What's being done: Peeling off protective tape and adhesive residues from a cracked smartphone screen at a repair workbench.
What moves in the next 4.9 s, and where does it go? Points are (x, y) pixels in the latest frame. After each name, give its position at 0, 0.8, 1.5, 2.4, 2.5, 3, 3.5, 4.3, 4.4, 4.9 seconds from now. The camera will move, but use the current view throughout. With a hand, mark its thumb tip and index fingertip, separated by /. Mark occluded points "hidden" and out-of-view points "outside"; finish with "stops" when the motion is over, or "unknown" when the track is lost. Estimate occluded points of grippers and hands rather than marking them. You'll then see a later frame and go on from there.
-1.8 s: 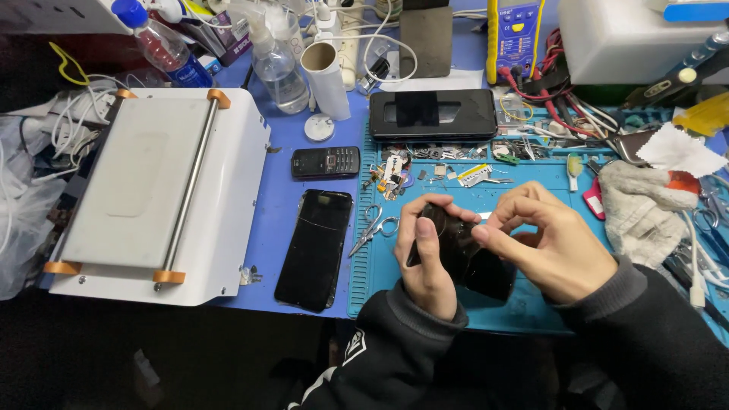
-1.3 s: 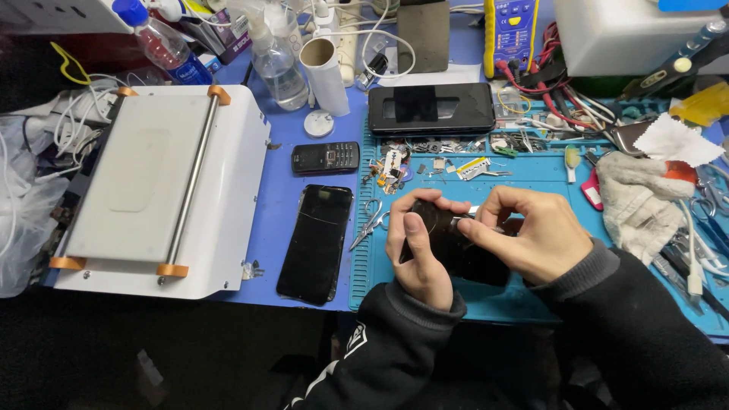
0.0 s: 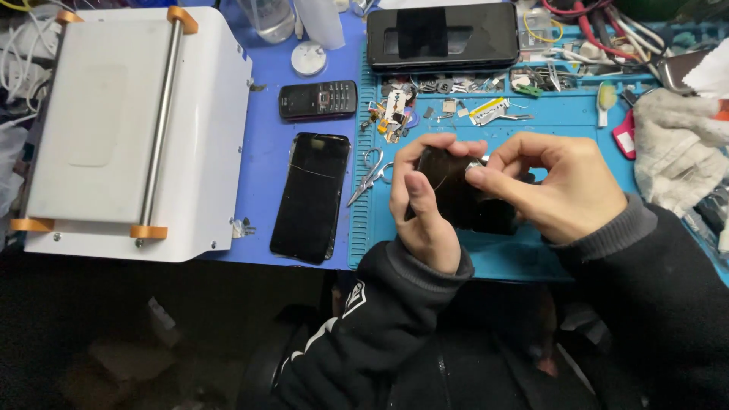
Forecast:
black phone display panel: (462, 198) (473, 192) (472, 202) (477, 199) (477, 199) (471, 201) (470, 200) (467, 194) (468, 193) (475, 202)
clear crumpled adhesive film: (474, 166) (472, 165) (474, 167) (480, 169) (479, 168) (488, 189) (480, 193) (480, 172) stops
left hand: (418, 184)/(447, 147) (433, 177)/(454, 139) (429, 166)/(452, 141) (468, 184)/(465, 148) (464, 181)/(461, 145) (430, 162)/(450, 144) (428, 161)/(447, 145) (437, 155)/(449, 132) (433, 152)/(449, 131) (405, 145)/(456, 136)
right hand: (475, 183)/(488, 183) (485, 162)/(502, 161) (481, 180)/(494, 178) (481, 182)/(494, 168) (481, 181)/(490, 178) (477, 179)/(496, 187) (485, 179)/(507, 188) (482, 202)/(494, 168) (483, 196)/(493, 164) (490, 183)/(500, 161)

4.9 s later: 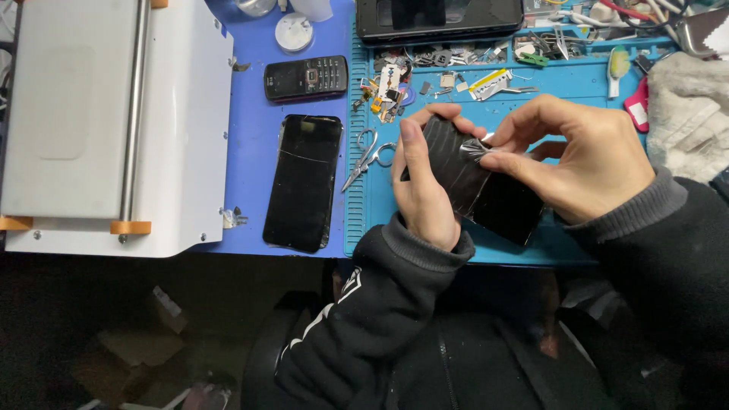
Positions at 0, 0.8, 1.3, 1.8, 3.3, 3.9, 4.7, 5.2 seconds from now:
black phone display panel: (474, 184) (474, 165) (487, 141) (466, 160) (460, 153) (460, 151) (450, 148) (452, 152)
clear crumpled adhesive film: (476, 148) (483, 150) (505, 129) (495, 144) (502, 141) (496, 137) (492, 148) (488, 136)
left hand: (398, 125)/(453, 113) (421, 133)/(453, 111) (474, 160)/(497, 87) (401, 138)/(465, 88) (408, 146)/(463, 80) (415, 158)/(460, 83) (398, 150)/(447, 88) (401, 148)/(446, 84)
right hand: (489, 163)/(501, 139) (480, 194)/(490, 160) (493, 155)/(497, 141) (493, 167)/(501, 148) (486, 167)/(502, 160) (472, 180)/(489, 149) (482, 176)/(486, 154) (474, 184)/(479, 141)

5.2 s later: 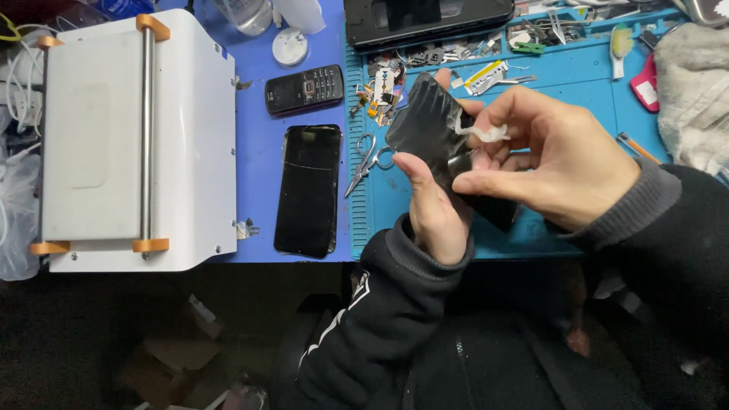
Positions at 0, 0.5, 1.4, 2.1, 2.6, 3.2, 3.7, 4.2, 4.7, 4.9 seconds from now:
clear crumpled adhesive film: (486, 133) (480, 139) (482, 133) (471, 145) (491, 136) (478, 138) (489, 133) (481, 131) (500, 144) (493, 145)
left hand: (393, 156)/(440, 83) (382, 143)/(452, 89) (405, 148)/(441, 70) (382, 147)/(442, 71) (400, 154)/(444, 70) (372, 146)/(429, 78) (383, 153)/(437, 81) (397, 150)/(463, 90) (410, 159)/(458, 94) (387, 155)/(450, 97)
right hand: (474, 184)/(477, 138) (475, 178)/(477, 149) (470, 182)/(476, 143) (470, 186)/(470, 157) (473, 180)/(486, 145) (475, 169)/(468, 152) (473, 165)/(475, 149) (456, 157)/(479, 144) (462, 149)/(494, 156) (463, 158)/(493, 162)

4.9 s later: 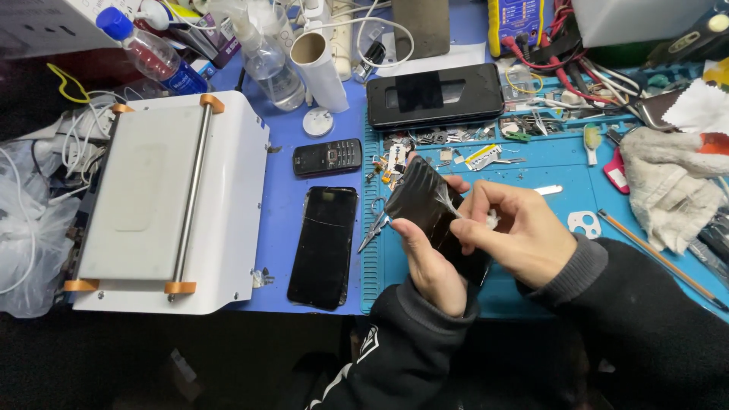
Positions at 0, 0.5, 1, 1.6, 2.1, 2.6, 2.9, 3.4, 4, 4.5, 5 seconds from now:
black phone display panel: (441, 221) (455, 228) (459, 229) (453, 230) (451, 228) (442, 236) (445, 240) (443, 246) (447, 245) (454, 241) (453, 252)
clear crumpled adhesive film: (483, 220) (504, 185) (508, 187) (499, 197) (484, 198) (497, 204) (501, 204) (479, 198) (481, 214) (478, 195) (483, 199)
left hand: (397, 223)/(447, 181) (417, 234)/(454, 198) (430, 237)/(441, 180) (412, 238)/(418, 169) (417, 238)/(434, 162) (362, 248)/(426, 168) (377, 259)/(434, 178) (399, 281)/(441, 195) (380, 266)/(429, 186) (396, 264)/(441, 189) (384, 271)/(436, 192)
right hand: (458, 229)/(483, 233) (481, 190)/(489, 205) (477, 203)/(502, 189) (471, 215)/(491, 203) (458, 212)/(479, 200) (466, 221)/(487, 212) (476, 216)/(497, 208) (458, 230)/(470, 206) (464, 226)/(468, 216) (473, 207)/(470, 197) (458, 224)/(473, 206)

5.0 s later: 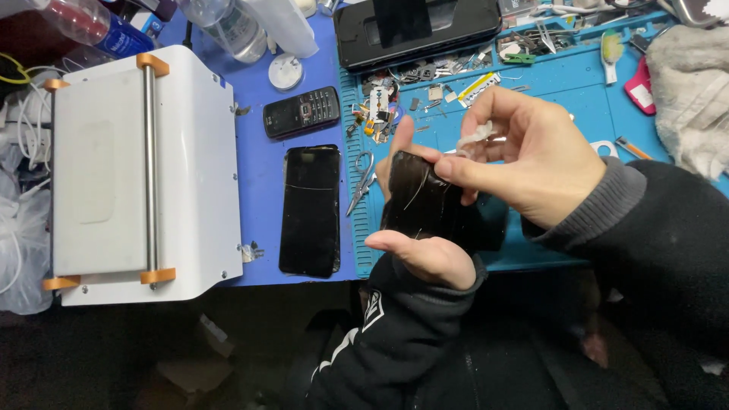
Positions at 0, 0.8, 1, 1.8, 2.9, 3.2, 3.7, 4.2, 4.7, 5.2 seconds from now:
black phone display panel: (442, 205) (439, 202) (444, 201) (400, 195) (444, 191) (444, 193) (444, 193) (444, 193) (438, 195) (445, 201)
clear crumpled adhesive film: (476, 136) (485, 144) (490, 133) (524, 109) (517, 136) (497, 136) (516, 123) hidden hidden hidden
left hand: (360, 237)/(420, 134) (361, 229)/(416, 124) (390, 239)/(427, 129) (341, 234)/(375, 116) (337, 177)/(423, 102) (340, 176)/(423, 104) (341, 178)/(424, 105) (341, 178)/(424, 105) (334, 176)/(415, 102) (330, 172)/(422, 110)
right hand: (447, 169)/(465, 146) (456, 171)/(471, 150) (466, 158)/(480, 136) (476, 151)/(492, 131) (511, 154)/(507, 137) (510, 157)/(497, 108) (509, 152)/(529, 91) (530, 137)/(513, 111) (528, 175)/(532, 155) (517, 180)/(514, 155)

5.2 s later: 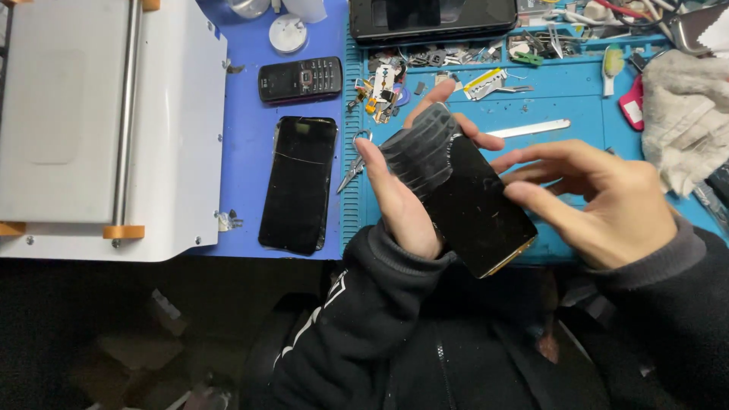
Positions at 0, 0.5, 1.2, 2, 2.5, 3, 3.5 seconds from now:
black phone display panel: (458, 190) (474, 180) (497, 183) (491, 180) (501, 187) (499, 184) (488, 182)
left hand: (344, 146)/(444, 95) (397, 130)/(487, 100) (455, 147)/(526, 153) (434, 142)/(525, 152) (446, 141)/(512, 111) (440, 127)/(517, 101) (427, 131)/(522, 134)
right hand: (528, 178)/(529, 152) (532, 182)/(540, 170) (535, 145)/(527, 120) (542, 119)/(558, 107) (538, 133)/(534, 125) (530, 134)/(541, 119) (543, 121)/(553, 109)

